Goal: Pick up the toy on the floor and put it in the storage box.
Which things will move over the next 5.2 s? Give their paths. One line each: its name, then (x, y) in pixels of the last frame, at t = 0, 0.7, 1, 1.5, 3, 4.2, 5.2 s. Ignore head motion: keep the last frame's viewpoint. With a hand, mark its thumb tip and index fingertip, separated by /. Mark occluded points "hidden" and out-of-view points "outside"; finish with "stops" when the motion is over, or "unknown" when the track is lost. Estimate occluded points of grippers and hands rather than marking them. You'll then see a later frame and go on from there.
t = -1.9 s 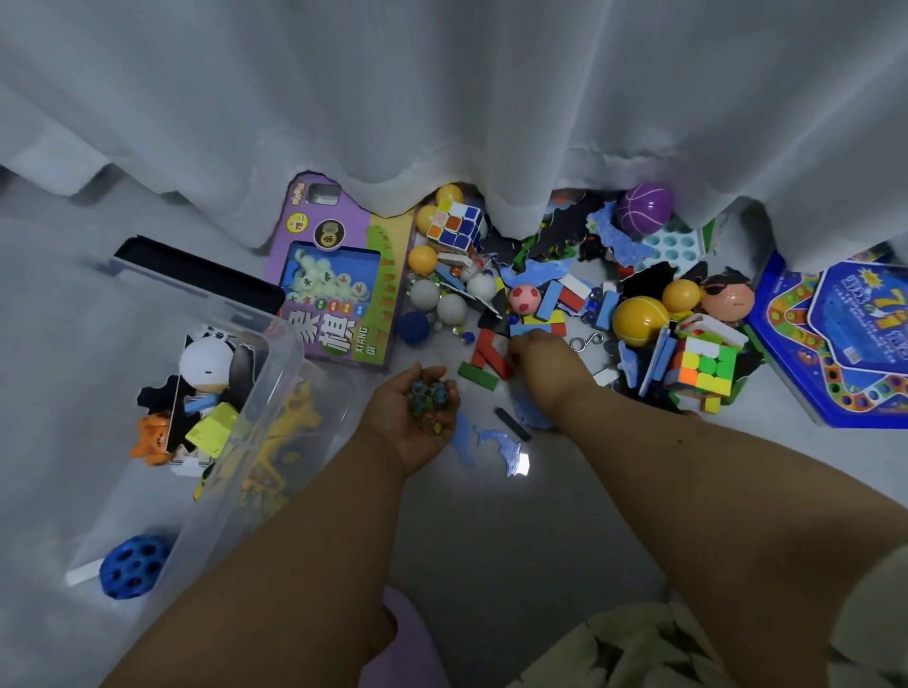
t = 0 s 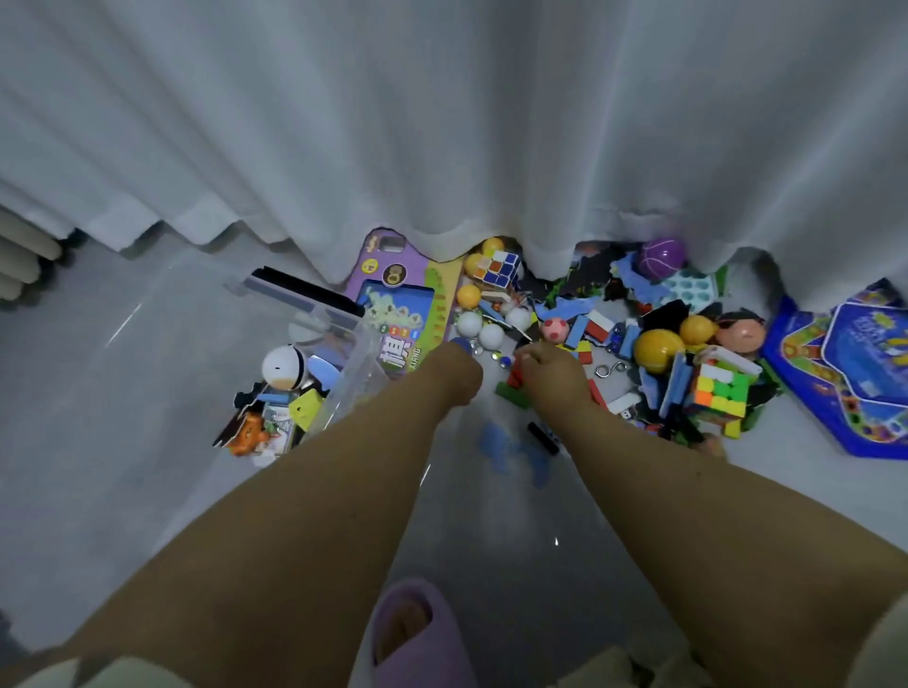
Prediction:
few glass marbles: (497, 357) hidden hidden hidden (456, 389) (465, 375) (446, 406)
dark blue ball: (460, 345) (460, 345) (460, 345) (460, 345) hidden hidden (455, 378)
white ping-pong ball: (470, 323) (470, 323) (470, 323) (470, 323) (470, 323) (470, 323) (456, 348)
white ping-pong ball: (491, 336) (491, 336) (491, 336) (491, 336) (491, 336) hidden (471, 366)
left hand: (469, 362)/(469, 365) (484, 329)/(480, 318) (481, 372)/(476, 352) (491, 344)/(487, 331) (429, 356)/(471, 366) (456, 351)/(481, 352) (442, 384)/(449, 379)
right hand: (531, 358)/(522, 360) (492, 361)/(487, 350) (504, 362)/(498, 360) (511, 364)/(506, 358) (494, 379)/(488, 372) (472, 345)/(475, 347) (477, 389)/(446, 331)

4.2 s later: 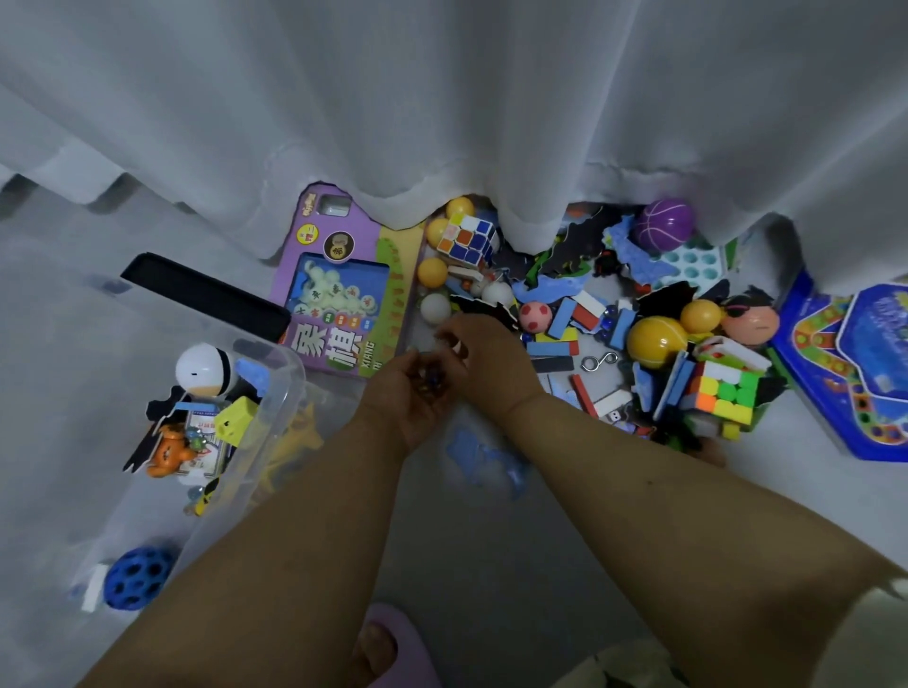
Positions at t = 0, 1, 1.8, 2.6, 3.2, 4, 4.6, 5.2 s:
few glass marbles: (430, 377) (407, 411) (426, 349) hidden hidden hidden hidden hidden
cluster of greenish marbles: hidden (437, 301) (437, 301) (437, 301) (437, 301) (437, 301) (445, 323) (454, 345)
dark blue ball: hidden (420, 366) (457, 248) (185, 488) stops
white ping-pong ball: (436, 308) (417, 337) (475, 268) hidden hidden hidden hidden hidden
white ping-pong ball: hidden (433, 364) (458, 307) hidden hidden hidden hidden hidden
left hand: (418, 347)/(447, 351) (403, 385)/(411, 382) (430, 322)/(445, 326) outside/(51, 355) (438, 334)/(433, 317) (435, 318)/(432, 283) (433, 332)/(441, 310) (447, 357)/(450, 332)
right hand: (436, 345)/(440, 345) (445, 390)/(407, 318) (435, 271)/(446, 245) (191, 375)/(168, 350) (504, 354)/(489, 358) (478, 347)/(465, 314) (460, 328)/(445, 296) (455, 343)/(453, 332)

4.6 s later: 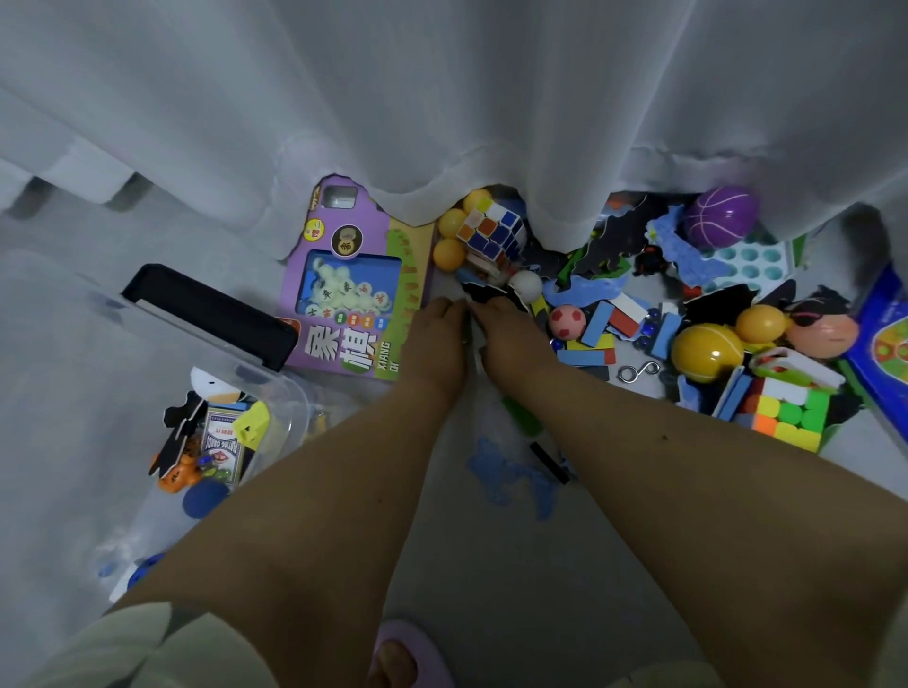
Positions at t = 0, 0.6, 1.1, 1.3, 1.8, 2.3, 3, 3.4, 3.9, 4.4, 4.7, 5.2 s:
cluster of greenish marbles: (469, 327) (477, 351) (466, 362) (485, 381) (491, 423) (510, 425) (512, 422) (512, 419) (510, 420) (508, 397) (465, 361) (34, 515)
small pink soccer ball: (567, 322) (567, 322) (567, 322) (567, 322) (567, 322) hidden hidden hidden hidden (579, 285) (545, 236) (150, 341)
bunch of blue and black blocks: (587, 349) (587, 349) (587, 349) hidden hidden hidden hidden hidden (567, 345) (584, 332) (543, 328) (66, 549)
left hand: (455, 338)/(464, 312) (470, 365)/(473, 337) (457, 338)/(490, 337) (464, 344)/(505, 350) (476, 382)/(517, 395) (504, 382)/(539, 401) (511, 384)/(538, 400) (511, 380)/(538, 398) (506, 381)/(536, 398) (498, 359)/(539, 369) (448, 303)/(510, 316) outside/(41, 472)
right hand: (484, 333)/(469, 297) (479, 350)/(477, 337) (484, 366)/(456, 340) (597, 329)/(581, 324) (605, 382)/(573, 304) (571, 365)/(538, 298) (571, 383)/(533, 333) (580, 379)/(537, 335) (568, 371)/(547, 340) (557, 325)/(560, 305) (517, 316)/(507, 280) outside/(2, 400)

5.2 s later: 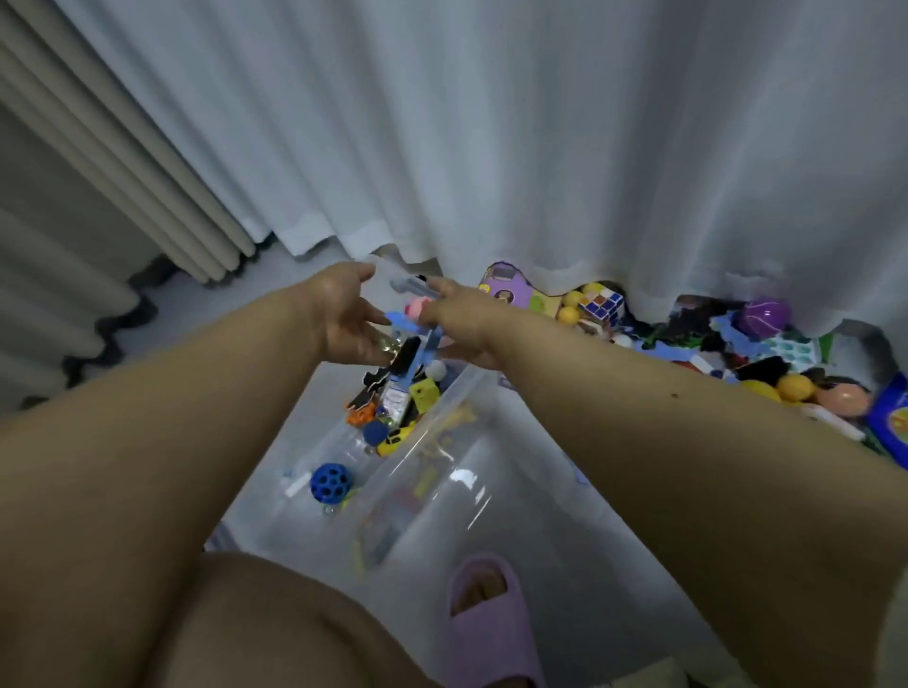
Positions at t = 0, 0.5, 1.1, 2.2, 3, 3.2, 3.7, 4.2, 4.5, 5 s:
small pink soccer ball: (416, 308) (416, 345) (417, 388) stops
pair of red blocks: (677, 459) (677, 459) (681, 433) (641, 418) (584, 447) (574, 454) (578, 452) (582, 450) (578, 446) hidden
black rectangular block: (625, 460) (625, 460) (625, 460) (625, 460) (625, 460) (625, 460) (640, 456) (647, 451) (661, 445) (597, 424)
blue and black map puzzle piece: (650, 459) (650, 459) (650, 459) (650, 459) (650, 459) (650, 452) (650, 434) (644, 429) (665, 414) (584, 381)
left hand: (380, 271)/(404, 324) (566, 296)/(574, 314) (607, 415)/(613, 443) (595, 402)/(614, 421) (583, 409)/(612, 427) (572, 415)/(603, 434) (577, 412)/(602, 430) (580, 411)/(606, 428) (577, 410)/(601, 424) (571, 364)/(608, 369)
right hand: (418, 320)/(416, 285) (685, 366)/(677, 363) (660, 463)/(693, 418) (632, 432)/(636, 416) (612, 474)/(668, 440) (604, 472)/(656, 421) (625, 460)/(672, 426) (648, 459)/(665, 440) (652, 438)/(669, 431) (600, 399)/(602, 391)

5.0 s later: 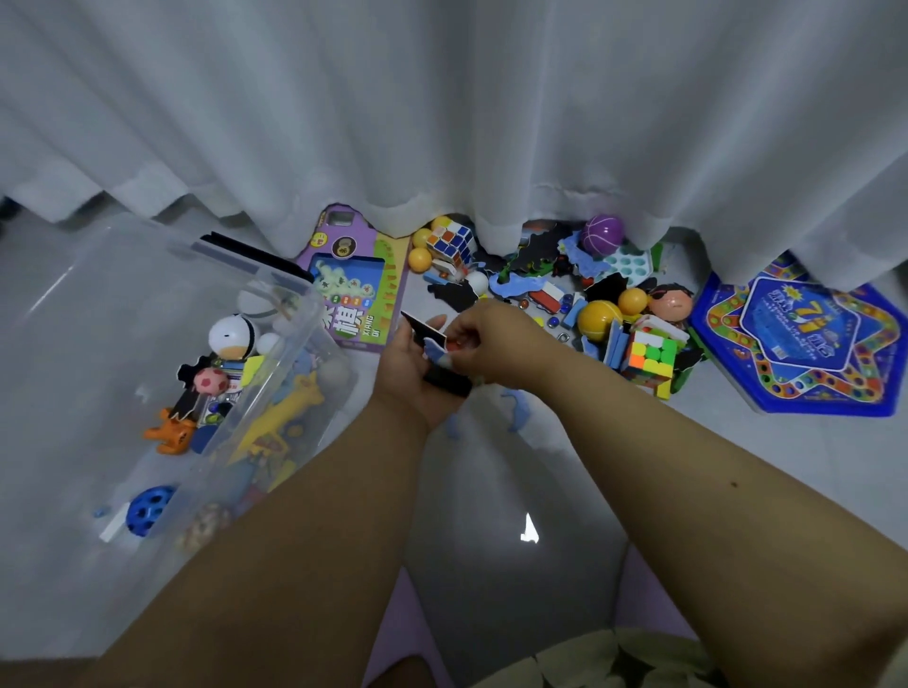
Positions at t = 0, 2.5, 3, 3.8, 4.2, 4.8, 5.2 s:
green, orange and yellow puzzle cube: (653, 355) (650, 346) (545, 312) (280, 226) (296, 368) stops
large dark map puzzle pieces: (616, 346) (614, 341) (608, 316) (318, 208) hidden hidden hidden
left hand: (412, 318)/(451, 317) (507, 284)/(482, 306) (520, 310)/(508, 327) (301, 184)/(310, 175) (287, 255)/(239, 248) (509, 422)/(497, 423) (527, 386)/(521, 391)
right hand: (442, 355)/(446, 344) (580, 361)/(632, 333) (587, 328)/(606, 317) (354, 236)/(382, 195) (551, 302)/(553, 311) (620, 431)/(677, 401) (581, 403)/(599, 355)

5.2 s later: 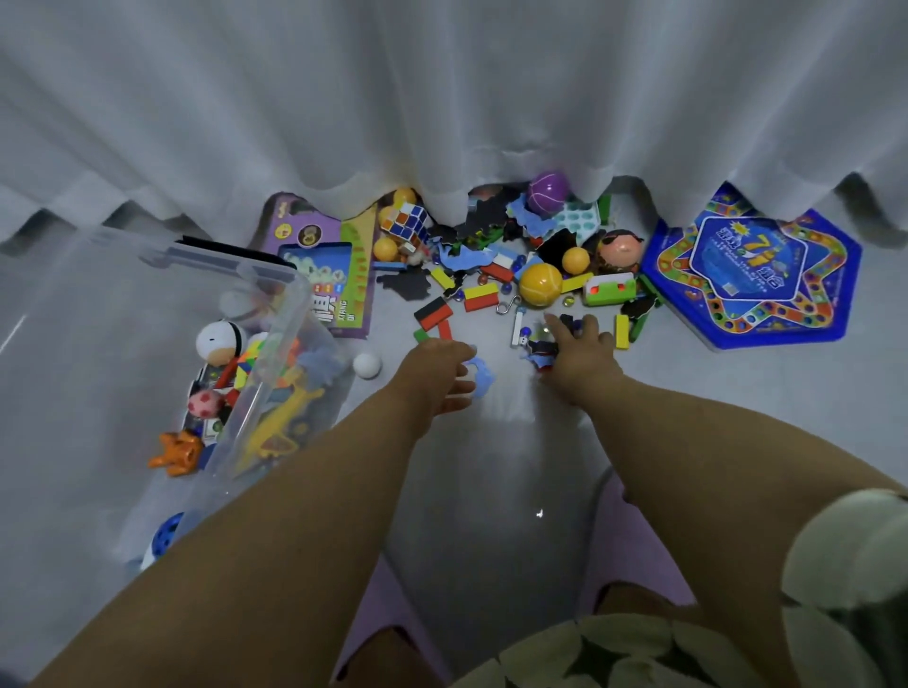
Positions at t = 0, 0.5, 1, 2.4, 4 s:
handful of small blocks and pieces: (545, 352) (542, 359) (464, 284) hidden hidden
red rectangular block: hidden hidden (527, 370) (527, 370) (526, 347)
left hand: (472, 349)/(470, 355) (469, 348)/(464, 356) (406, 314)/(439, 332) (416, 375)/(408, 362) (404, 388)/(397, 377)
right hand: (538, 362)/(552, 314) (539, 369)/(528, 353) (442, 299)/(448, 287) (579, 390)/(601, 378) (524, 355)/(554, 323)

